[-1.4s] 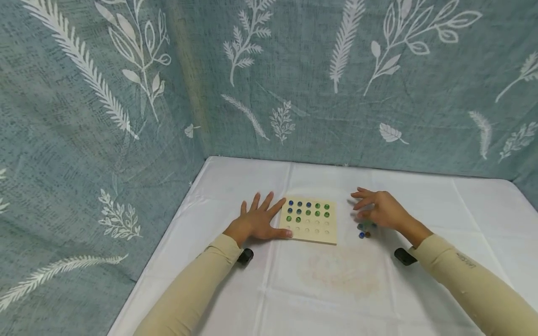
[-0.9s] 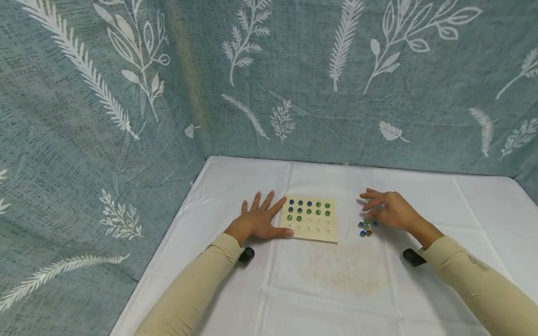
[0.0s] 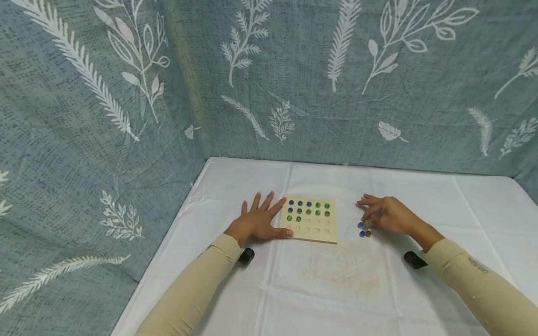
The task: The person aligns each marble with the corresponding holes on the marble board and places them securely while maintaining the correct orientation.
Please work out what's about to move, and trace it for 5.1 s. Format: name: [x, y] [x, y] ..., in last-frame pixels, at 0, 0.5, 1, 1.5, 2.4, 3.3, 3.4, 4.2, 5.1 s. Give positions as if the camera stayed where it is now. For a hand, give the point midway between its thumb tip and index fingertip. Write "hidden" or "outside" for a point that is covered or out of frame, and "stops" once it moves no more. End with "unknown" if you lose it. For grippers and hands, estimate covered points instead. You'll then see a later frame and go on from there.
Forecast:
green glass marble: [367, 222] [366, 221] [365, 218] [357, 214] [341, 213] [328, 212] [326, 212] [315, 213] [309, 217]
right hand: [350, 222] [348, 221] [350, 216] [342, 212] [327, 211] [313, 211] [312, 211] [302, 212] [295, 216]

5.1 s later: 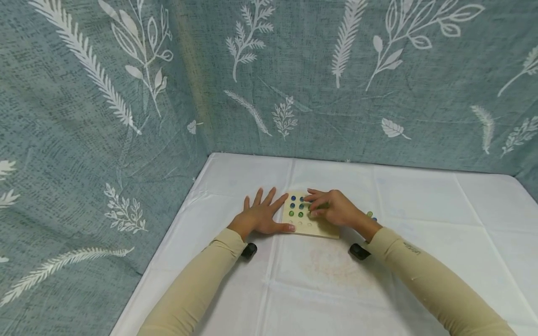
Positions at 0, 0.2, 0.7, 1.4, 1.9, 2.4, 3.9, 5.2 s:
right hand: [297, 212] [296, 213] [295, 214] [305, 212] [329, 209] [344, 212] [360, 219] [358, 214]

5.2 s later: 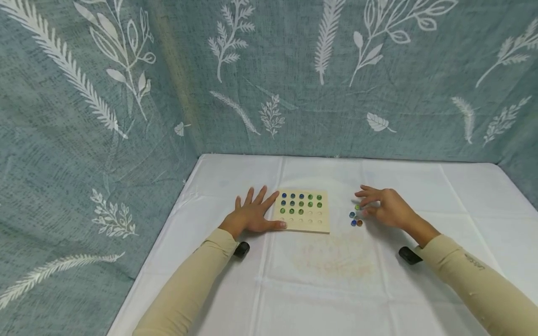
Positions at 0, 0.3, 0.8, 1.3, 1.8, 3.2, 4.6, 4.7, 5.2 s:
blue glass marble: [364, 212] [360, 209] [350, 209] [342, 210] [335, 207] [316, 206] [305, 207] [303, 206] [296, 208]
right hand: [347, 208] [342, 207] [335, 206] [327, 208] [321, 205] [302, 204] [290, 205] [289, 205] [283, 208]

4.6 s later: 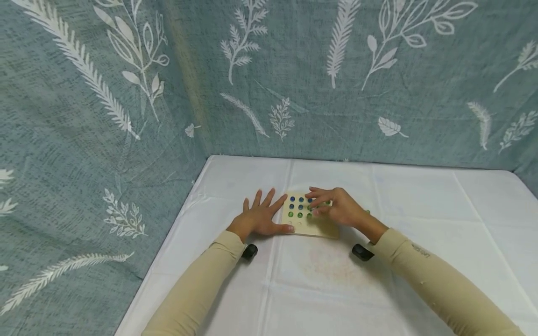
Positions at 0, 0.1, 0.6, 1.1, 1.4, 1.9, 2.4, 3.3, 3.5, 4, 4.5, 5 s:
blue glass marble: [314, 211] [312, 210] [304, 212] [297, 216] [293, 220] stops
right hand: [299, 209] [297, 209] [292, 211] [286, 215] [282, 218] [277, 223] [276, 223] [309, 214] [316, 212] [335, 213] [348, 215] [347, 217]

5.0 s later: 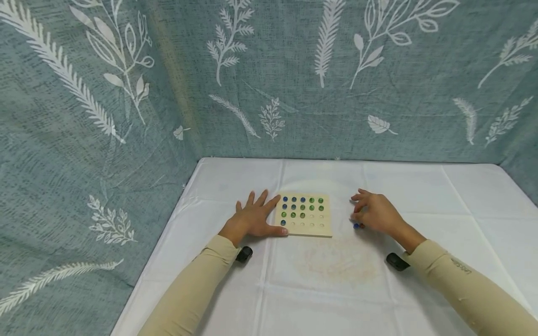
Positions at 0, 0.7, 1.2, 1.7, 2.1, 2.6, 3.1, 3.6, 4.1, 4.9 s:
blue glass marble: [353, 217] [350, 219] [343, 217] [336, 215] [329, 216] [322, 217] [315, 217] [308, 217] [302, 219] [295, 221]
right hand: [339, 216] [336, 218] [329, 214] [322, 213] [317, 215] [310, 216] [304, 216] [296, 217] [290, 218] [282, 221]

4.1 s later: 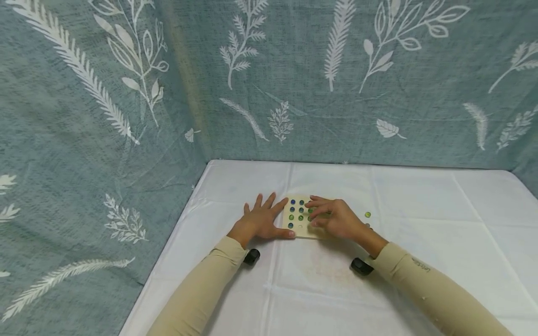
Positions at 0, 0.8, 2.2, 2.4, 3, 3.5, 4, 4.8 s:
blue glass marble: [310, 221] [303, 223] stops
right hand: [298, 220] [290, 223] [286, 225] [291, 222] [314, 217] [333, 215] [349, 210] [352, 211]

